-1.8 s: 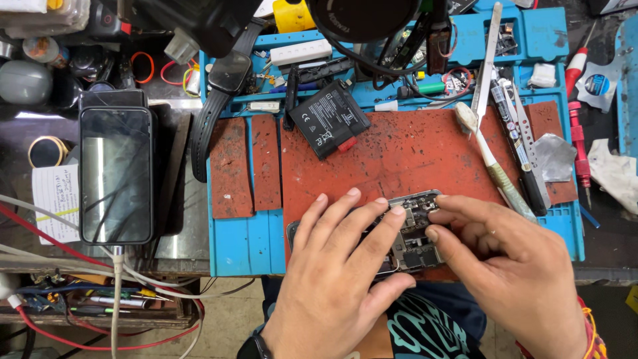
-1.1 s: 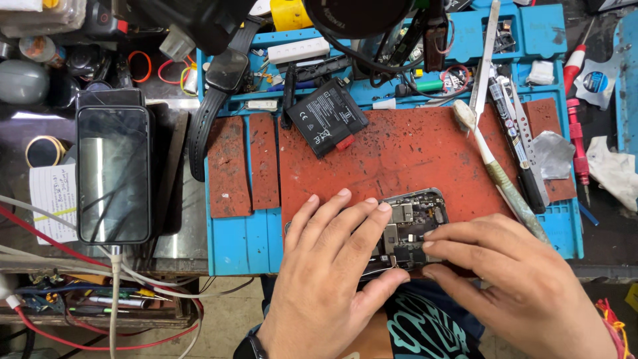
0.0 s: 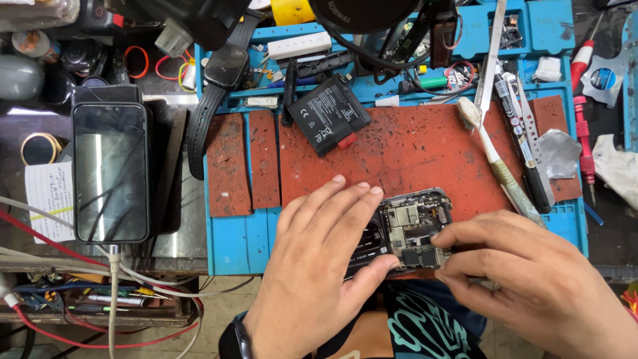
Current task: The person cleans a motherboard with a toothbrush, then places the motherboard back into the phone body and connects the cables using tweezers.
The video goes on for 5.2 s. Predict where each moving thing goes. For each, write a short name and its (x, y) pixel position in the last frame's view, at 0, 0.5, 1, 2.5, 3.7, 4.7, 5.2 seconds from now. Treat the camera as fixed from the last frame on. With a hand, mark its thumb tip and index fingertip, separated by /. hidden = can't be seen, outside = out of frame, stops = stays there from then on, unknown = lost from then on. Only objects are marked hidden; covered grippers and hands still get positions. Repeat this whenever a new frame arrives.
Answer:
phone motherboard with metal shields: (418, 233) (417, 235) (419, 237) (453, 267) (422, 237) stops
left hand: (391, 263)/(375, 189) (395, 269)/(379, 200) (396, 288)/(387, 211) (426, 316)/(406, 283) (336, 246)/(326, 236) (386, 265)/(385, 226) (407, 290)/(404, 247)
right hand: (451, 287)/(453, 266) (447, 281)/(446, 259) (447, 284)/(458, 266) (477, 304)/(489, 262) (456, 279)/(446, 234) (450, 276)/(435, 223) (457, 277)/(456, 231)

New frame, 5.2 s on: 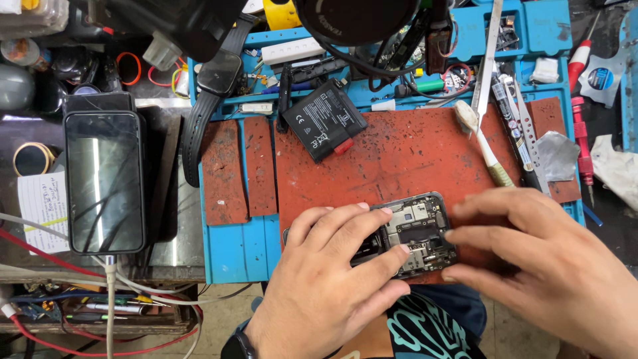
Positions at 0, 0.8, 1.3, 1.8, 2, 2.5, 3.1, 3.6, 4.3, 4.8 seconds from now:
left hand: (405, 293)/(402, 250) (402, 284)/(396, 248) (400, 282)/(395, 243) (399, 282)/(395, 243) (399, 282)/(394, 241) (404, 280)/(390, 239) (401, 285)/(395, 244) (400, 284)/(395, 248) (402, 292)/(394, 249) (404, 291)/(394, 250)
right hand: (455, 279)/(454, 233) (452, 276)/(450, 246) (446, 262)/(436, 239) (452, 262)/(443, 239) (457, 258)/(449, 235) (460, 267)/(451, 237) (456, 282)/(460, 259) (457, 280)/(451, 256) (441, 282)/(437, 263) (444, 260)/(444, 242)

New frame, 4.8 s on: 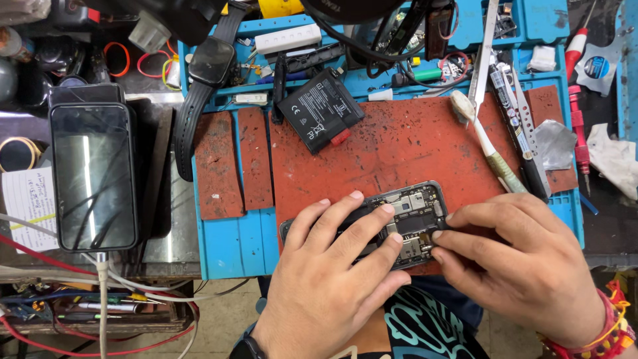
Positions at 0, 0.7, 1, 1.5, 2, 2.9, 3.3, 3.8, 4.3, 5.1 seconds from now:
left hand: (405, 284)/(395, 242) (412, 288)/(412, 229) (420, 282)/(410, 235) (421, 279)/(409, 236) (423, 278)/(408, 234) (424, 279)/(408, 238) (429, 278)/(418, 236) (427, 274)/(416, 232) (409, 274)/(383, 221) (416, 277)/(393, 214)
right hand: (444, 251)/(445, 233) (456, 245)/(453, 225) (452, 249)/(454, 226) (448, 253)/(448, 230) (442, 254)/(437, 230) (456, 257)/(445, 218) (462, 270)/(456, 243) (458, 268)/(451, 245) (456, 269)/(451, 246) (451, 267)/(446, 239)

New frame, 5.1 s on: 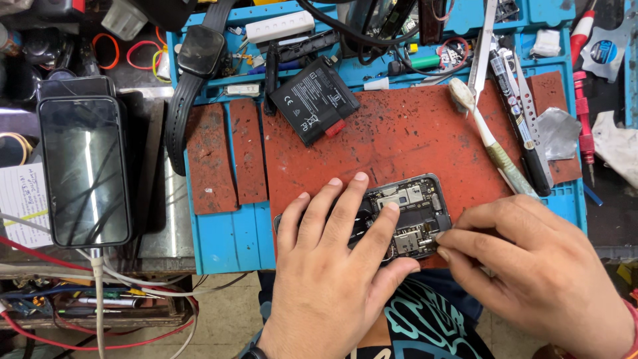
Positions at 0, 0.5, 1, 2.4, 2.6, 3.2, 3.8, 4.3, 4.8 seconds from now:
right hand: (451, 260)/(446, 232) (448, 249)/(445, 226) (447, 253)/(437, 229) (443, 260)/(435, 236) (441, 258)/(436, 232) (443, 246)/(432, 224) (455, 244)/(445, 227) (456, 252)/(435, 233) (453, 267)/(436, 231)

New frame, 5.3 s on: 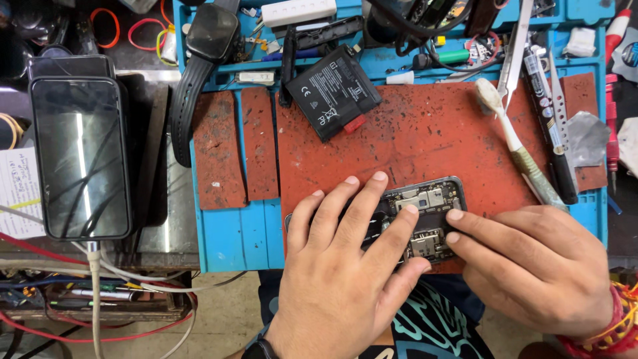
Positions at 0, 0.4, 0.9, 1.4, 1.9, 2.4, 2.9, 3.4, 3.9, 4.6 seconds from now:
opened black phone body: (378, 231) (374, 232) (408, 248) (445, 275) (442, 288) (438, 289) (432, 292) (430, 288) (430, 285) (437, 285)
phone motherboard with metal shields: (427, 220) (422, 222) (454, 230) (481, 237) (458, 247) (455, 247) (448, 251) (446, 247) (448, 245) (454, 247)
left hand: (424, 270)/(410, 212) (403, 288)/(407, 200) (407, 298)/(388, 203) outside/(390, 233) (413, 298)/(420, 253) (422, 305)/(413, 238) (415, 299)/(410, 231) (411, 296)/(411, 231) (413, 295)/(415, 231) (414, 310)/(413, 227)
right hand: (466, 256)/(453, 233) (464, 257)/(444, 231) (486, 329)/(482, 313) (493, 295)/(463, 242) (485, 295)/(460, 254) (488, 290)/(475, 232) (427, 300)/(423, 289) (427, 299)/(438, 275) (428, 292)/(444, 276) (427, 333)/(432, 282)

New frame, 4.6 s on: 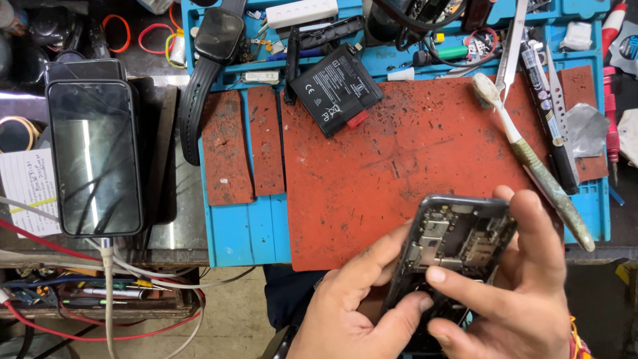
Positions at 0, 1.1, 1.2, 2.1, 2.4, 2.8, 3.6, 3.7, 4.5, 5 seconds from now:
opened black phone body: (444, 277) (456, 281) (459, 283) (460, 276) (466, 276) (467, 276) (475, 280) (465, 274) stops
phone motherboard with metal shields: (460, 238) (478, 259) (481, 260) (478, 251) (485, 251) (486, 250) (500, 265) (483, 248) stops
left hand: (420, 302)/(418, 221) (427, 303)/(435, 234) (423, 308)/(436, 240) (430, 304)/(431, 236) (434, 318)/(436, 239) (430, 310)/(433, 241) (419, 308)/(443, 255) (428, 300)/(437, 242) (433, 303)/(431, 245) (435, 300)/(432, 245)
right hand: (434, 324)/(439, 273) (449, 289)/(546, 200) (447, 294)/(541, 199) (447, 288)/(566, 205) (448, 281)/(568, 204) (455, 287)/(572, 202) (456, 289)/(490, 240) (451, 286)/(479, 228) (470, 284)/(481, 230) (458, 283)/(479, 231)

